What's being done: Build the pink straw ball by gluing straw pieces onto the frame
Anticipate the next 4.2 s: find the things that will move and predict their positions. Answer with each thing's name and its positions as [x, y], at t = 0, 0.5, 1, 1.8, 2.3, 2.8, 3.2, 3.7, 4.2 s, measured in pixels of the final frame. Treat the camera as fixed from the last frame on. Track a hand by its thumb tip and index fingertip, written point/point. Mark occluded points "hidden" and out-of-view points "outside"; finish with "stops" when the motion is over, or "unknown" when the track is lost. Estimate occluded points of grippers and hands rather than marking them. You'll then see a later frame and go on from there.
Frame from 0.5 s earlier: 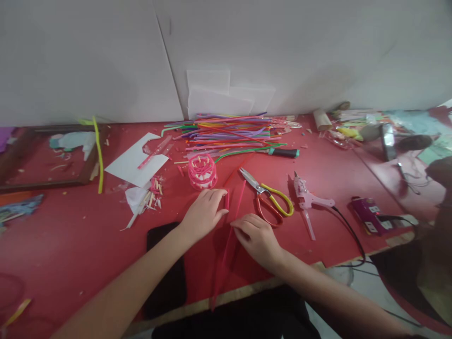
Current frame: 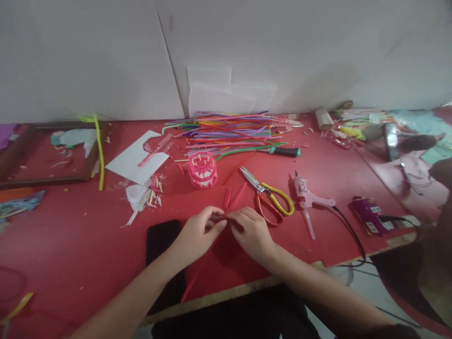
scissors with yellow and red handles: [263, 190] [263, 190] [263, 190] [268, 192] [271, 218] [268, 223] stops
long pink straw: [215, 239] [214, 248] [216, 249] [214, 254] [215, 254] [214, 254] [214, 255] [214, 255] [211, 262]
left hand: [224, 218]/[223, 216] [218, 233]/[217, 227] [218, 237]/[220, 230] [217, 240]/[218, 232] stops
right hand: [233, 221]/[224, 221] [229, 230]/[217, 231] [230, 233]/[220, 233] [279, 207]/[279, 199] [280, 224]/[295, 229] [273, 230]/[286, 241] [271, 237]/[286, 238] [280, 237]/[297, 240] [271, 239]/[293, 234]

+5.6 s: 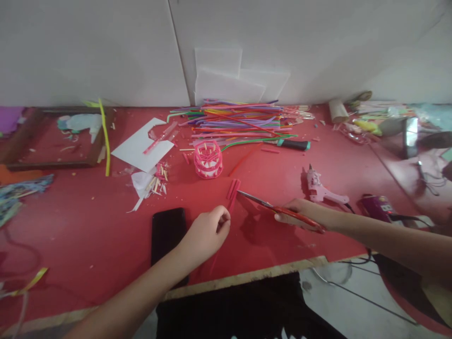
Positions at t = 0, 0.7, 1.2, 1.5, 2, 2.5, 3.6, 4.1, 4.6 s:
pink straw ball frame: [208, 160] [208, 160] [208, 160] [208, 160] [208, 160] [208, 160] [205, 158] [209, 163] [214, 181]
scissors with yellow and red handles: [275, 209] [274, 215] [272, 215] [273, 215] [271, 213] [253, 220] [245, 221] stops
pink hot glue gun: [316, 188] [316, 188] [316, 188] [316, 188] [316, 188] [316, 188] [310, 184] [319, 168] [289, 182]
long pink straw: [219, 245] [221, 245] [221, 245] [221, 245] [214, 230] [183, 79] [224, 124] stops
left hand: [227, 223]/[228, 225] [225, 223]/[227, 223] [225, 224]/[227, 224] [225, 225]/[226, 223] [219, 211]/[219, 211] [189, 82]/[175, 70] [214, 176]/[190, 144] [214, 174]/[200, 151] [223, 191]/[204, 164]
right hand: [273, 222]/[296, 221] [273, 227]/[299, 230] [269, 227]/[297, 227] [270, 230]/[295, 224] [267, 229]/[290, 230] [266, 229]/[258, 219] [319, 196]/[314, 181] [315, 179]/[318, 172] [275, 180]/[274, 174]

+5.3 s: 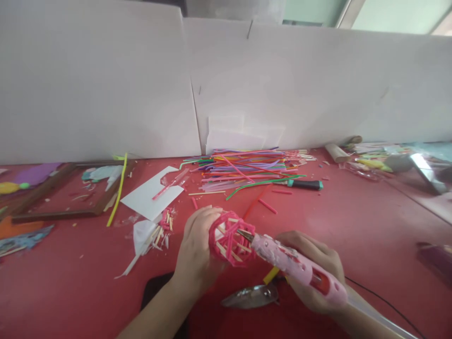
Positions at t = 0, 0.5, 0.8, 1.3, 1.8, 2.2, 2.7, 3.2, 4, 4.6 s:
pink straw ball frame: [232, 238] [233, 239] [233, 239] [233, 238] [221, 226] [218, 224] [217, 224] [217, 223] [207, 217] [219, 218]
pink hot glue gun: [293, 263] [293, 261] [294, 260] [293, 261] [291, 261] [290, 262] [288, 259] [288, 259] [316, 229] [348, 246]
left hand: [232, 238]/[224, 217] [234, 238]/[226, 218] [231, 238]/[225, 217] [231, 237]/[225, 217] [230, 235]/[212, 209] [226, 233]/[203, 207] [225, 232]/[204, 207] [225, 232]/[204, 207] [228, 229]/[196, 205] [234, 229]/[207, 208]
right hand: [285, 268]/[277, 252] [286, 266]/[280, 254] [289, 261]/[282, 252] [285, 263]/[281, 253] [283, 263]/[280, 253] [287, 267]/[280, 256] [287, 264]/[282, 255] [284, 265]/[282, 256] [340, 240]/[317, 222] [319, 204]/[310, 200]

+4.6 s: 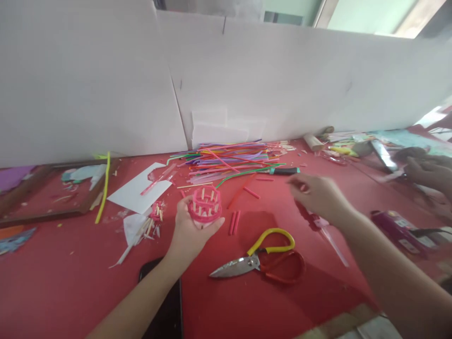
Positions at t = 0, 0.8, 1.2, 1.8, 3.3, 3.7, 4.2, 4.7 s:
pink straw ball frame: [205, 205] [219, 227] stops
short pink straw piece: [251, 193] [242, 175] [222, 188] [215, 190] [219, 213] [219, 216] stops
left hand: [220, 215]/[195, 199] [192, 242]/[181, 207] [208, 195]/[210, 194] [194, 186]/[192, 194] [196, 196]/[195, 203] [194, 198]/[196, 202] [200, 201]/[198, 203] [202, 202]/[198, 203]
right hand: [293, 187]/[287, 185] [252, 171]/[251, 170] [235, 181]/[239, 182] [234, 188]/[234, 191] [243, 213]/[242, 219] [245, 214]/[244, 222] [248, 215]/[248, 223] [242, 217]/[248, 225]

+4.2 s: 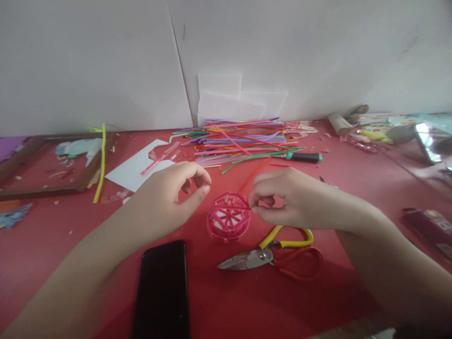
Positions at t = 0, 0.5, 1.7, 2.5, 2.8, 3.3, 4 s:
pink straw ball frame: [229, 218] [229, 218] [238, 224] [239, 224] [239, 224] [239, 224] [235, 224]
short pink straw piece: [232, 207] [231, 207] [235, 207] [241, 215] [241, 215] [241, 215] [236, 216]
left hand: [207, 187]/[204, 188] [209, 187]/[204, 187] [237, 251]/[241, 201] [192, 223]/[191, 178] [183, 260]/[180, 224] [182, 255]/[180, 232] [250, 248]/[215, 204]
right hand: [265, 206]/[265, 215] [257, 208]/[264, 217] [243, 215]/[240, 220] [258, 190]/[263, 188] [277, 196]/[282, 198] [268, 203]/[268, 206] [254, 228]/[249, 224]

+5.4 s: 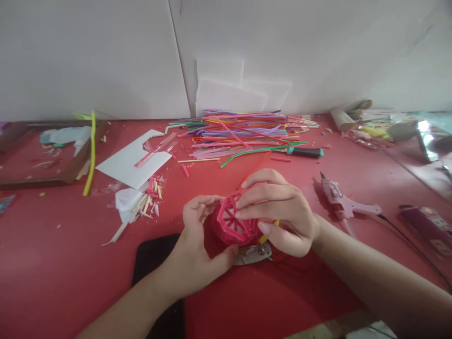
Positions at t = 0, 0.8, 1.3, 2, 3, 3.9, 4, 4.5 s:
left hand: [234, 241]/[217, 203] [233, 244]/[217, 204] [234, 243]/[218, 204] [234, 244]/[216, 206] [234, 245]/[216, 206] [181, 192]/[181, 209] [179, 190]/[180, 208] [191, 200]/[175, 224]
right hand: [261, 225]/[237, 226] [263, 225]/[238, 223] [266, 228]/[244, 224] [248, 241]/[241, 225] [252, 246]/[236, 221] stops

